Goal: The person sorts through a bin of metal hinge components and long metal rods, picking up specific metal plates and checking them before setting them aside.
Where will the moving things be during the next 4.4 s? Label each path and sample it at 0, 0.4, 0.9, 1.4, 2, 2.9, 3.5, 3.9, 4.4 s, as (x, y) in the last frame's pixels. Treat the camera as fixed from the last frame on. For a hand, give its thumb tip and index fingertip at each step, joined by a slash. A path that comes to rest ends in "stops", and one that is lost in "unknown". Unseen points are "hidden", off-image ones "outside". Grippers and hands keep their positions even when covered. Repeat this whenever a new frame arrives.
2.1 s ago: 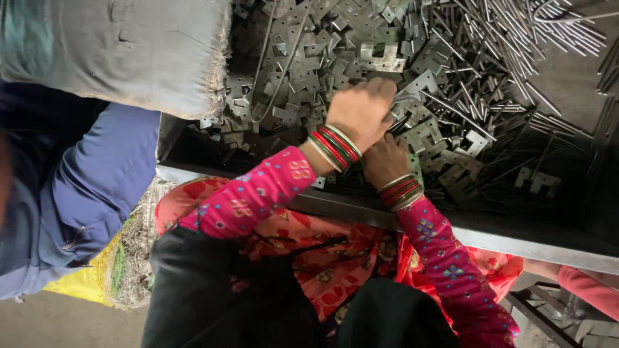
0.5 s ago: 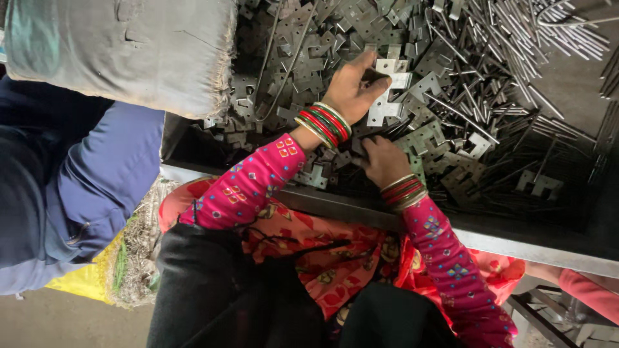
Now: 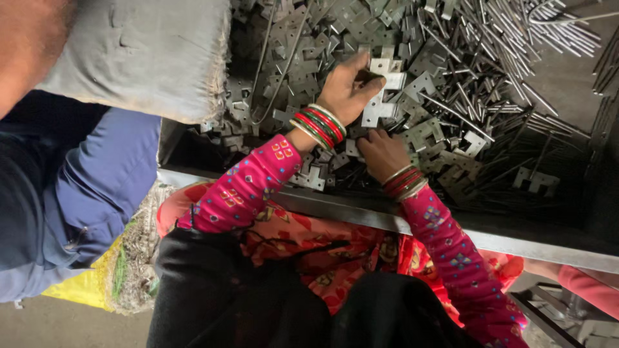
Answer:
notched steel hinge plate: (382, 94) (381, 98) (382, 99) (383, 101) (383, 64) (235, 39) (130, 22) stops
notched steel hinge plate: (354, 148) (370, 143) (355, 146) (360, 143) (506, 104) (268, 52) (122, 19) stops
notched steel hinge plate: hidden hidden hidden hidden hidden (419, 144) (456, 138) (507, 148) (361, 133)
left hand: (383, 81)/(374, 70) (385, 83)/(375, 75) (385, 84)/(376, 76) (386, 86)/(378, 76) (382, 69)/(384, 64) (174, 2)/(171, 3) (347, 120)/(347, 117) (341, 155)/(344, 141) (345, 132)/(349, 122)
right hand: (368, 154)/(364, 148) (380, 152)/(377, 138) (359, 154)/(364, 146) (355, 155)/(370, 143) (477, 112)/(468, 108) (386, 167)/(411, 148) (441, 133)/(455, 124) (502, 148)/(488, 134) (373, 145)/(373, 132)

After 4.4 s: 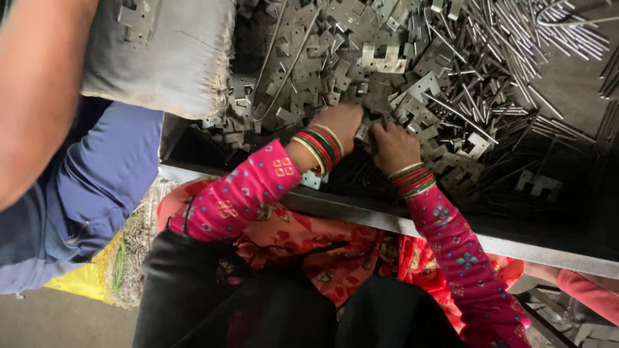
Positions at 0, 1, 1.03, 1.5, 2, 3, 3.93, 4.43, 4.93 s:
notched steel hinge plate: (366, 133) (438, 144) (437, 144) (338, 31) hidden hidden hidden hidden hidden
notched steel hinge plate: hidden (368, 115) (372, 113) (330, 28) hidden hidden hidden hidden hidden
notched steel hinge plate: (412, 172) (412, 172) (412, 172) (400, 162) (402, 164) (357, 156) (423, 153) (382, 127) hidden
notched steel hinge plate: hidden hidden hidden hidden hidden hidden (362, 148) (376, 111) hidden
left hand: (350, 132)/(354, 122) (380, 96)/(380, 86) (387, 104)/(381, 88) (311, 82)/(319, 49) (213, 9)/(210, 11) (344, 141)/(344, 132) (371, 114)/(363, 114) (362, 123)/(372, 101) unknown
right hand: (378, 145)/(378, 133) (438, 133)/(428, 128) (433, 134)/(421, 132) (388, 158)/(400, 141) (395, 174)/(412, 162) (366, 163)/(365, 152) (412, 152)/(402, 146) (389, 151)/(392, 131) (405, 147)/(425, 130)

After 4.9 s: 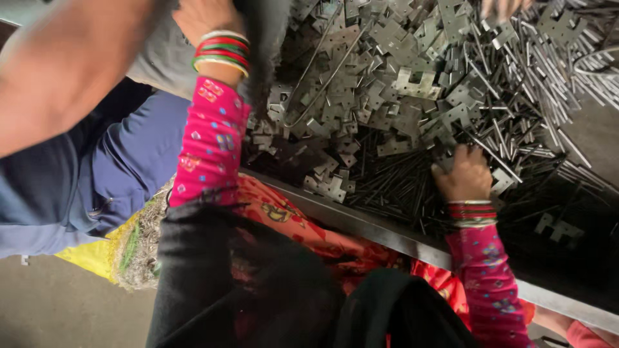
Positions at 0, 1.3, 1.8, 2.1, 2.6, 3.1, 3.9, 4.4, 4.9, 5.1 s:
notched steel hinge plate: (447, 160) (461, 172) (485, 186) (386, 185) (392, 180) (381, 185) (464, 145) (457, 141) (348, 83) (306, 60)
notched steel hinge plate: hidden hidden (435, 113) (433, 105) (437, 118) (434, 113) (448, 139) (449, 141) (342, 82) (300, 59)
notched steel hinge plate: hidden hidden hidden hidden hidden hidden hidden hidden (484, 132) (479, 143)
right hand: (435, 167)/(459, 154) (472, 174)/(481, 165) (479, 188)/(473, 175) (389, 193)/(391, 183) (404, 189)/(395, 179) (394, 193)/(387, 180) (460, 165)/(446, 149) (436, 156)/(469, 129) (481, 135)/(488, 133) (481, 142)/(482, 137)

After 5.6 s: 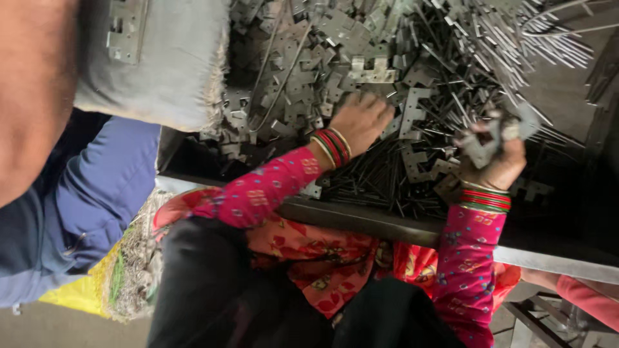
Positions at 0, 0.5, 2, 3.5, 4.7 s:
notched steel hinge plate: (498, 135) (450, 107) (496, 136) hidden (109, 15)
notched steel hinge plate: (390, 127) (398, 129) (388, 135) hidden (96, 24)
notched steel hinge plate: hidden hidden hidden (403, 99) (483, 109)
left hand: (379, 126)/(383, 116) (391, 122)/(384, 117) (386, 119)/(398, 123) (169, 14)/(167, 19) (371, 129)/(370, 122)
right hand: (520, 124)/(505, 110) (435, 112)/(451, 108) (504, 122)/(491, 116) (391, 113)/(412, 110) (470, 109)/(469, 101)

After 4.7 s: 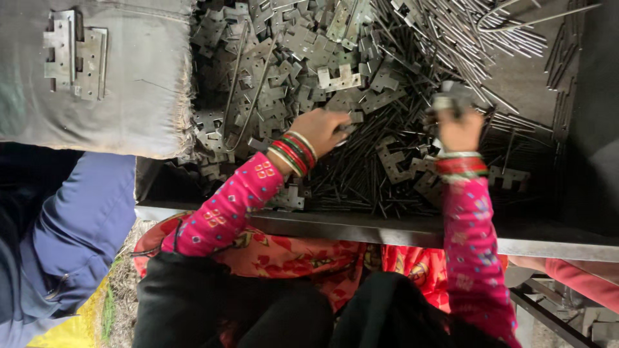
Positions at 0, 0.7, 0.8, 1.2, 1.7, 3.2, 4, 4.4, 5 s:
notched steel hinge plate: (451, 101) (497, 105) (479, 134) (431, 141) (391, 148) hidden hidden hidden hidden
notched steel hinge plate: hidden hidden hidden (348, 122) (371, 136) hidden hidden hidden hidden
notched steel hinge plate: hidden hidden hidden hidden hidden (384, 147) (392, 164) (449, 137) (366, 148)
thin steel hinge pin: hidden (433, 112) (445, 119) hidden hidden hidden hidden hidden hidden
left hand: (345, 132)/(344, 125) (326, 162)/(328, 136) (328, 155)/(331, 134) (335, 121)/(333, 114) (364, 146)/(368, 134) (363, 175)/(362, 166) (361, 161)/(354, 151) (361, 151)/(357, 151) (355, 138)/(357, 148)
right hand: (438, 102)/(437, 95) (475, 105)/(478, 100) (496, 116)/(486, 114) (419, 135)/(409, 126) (391, 147)/(386, 134) (376, 155)/(394, 143) (389, 157)/(401, 148) (472, 116)/(460, 114) (364, 159)/(374, 145)

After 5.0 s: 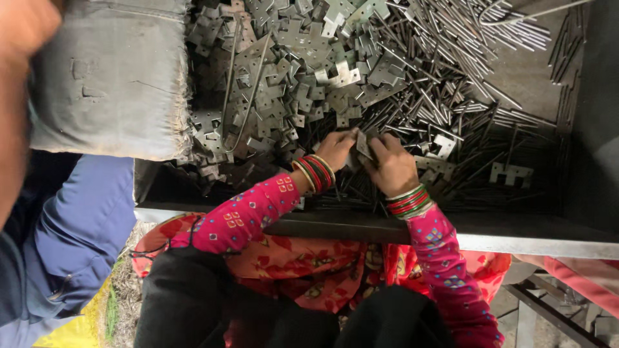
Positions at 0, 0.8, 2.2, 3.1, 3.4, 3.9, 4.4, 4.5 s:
notched steel hinge plate: (354, 150) (364, 130) hidden hidden hidden hidden hidden hidden
notched steel hinge plate: (366, 146) (379, 120) hidden hidden hidden hidden hidden hidden
notched steel hinge plate: hidden hidden (314, 159) (336, 91) (328, 86) (365, 155) (211, 27) (187, 29)
notched steel hinge plate: hidden hidden (363, 171) (346, 132) (376, 121) (374, 158) (197, 31) (171, 35)
left hand: (354, 135)/(357, 145) (358, 145)/(359, 126) (153, 30)/(141, 27) (326, 107)/(323, 98) (327, 87)/(330, 86) (376, 171)/(366, 133) (224, 63)/(211, 22) (200, 58)/(189, 19)
right hand: (364, 157)/(373, 143) (391, 150)/(385, 134) (398, 149)/(405, 132) (345, 129)/(360, 129) (379, 123)/(383, 111) (386, 134)/(374, 130) (451, 145)/(466, 141) (444, 144)/(457, 139)

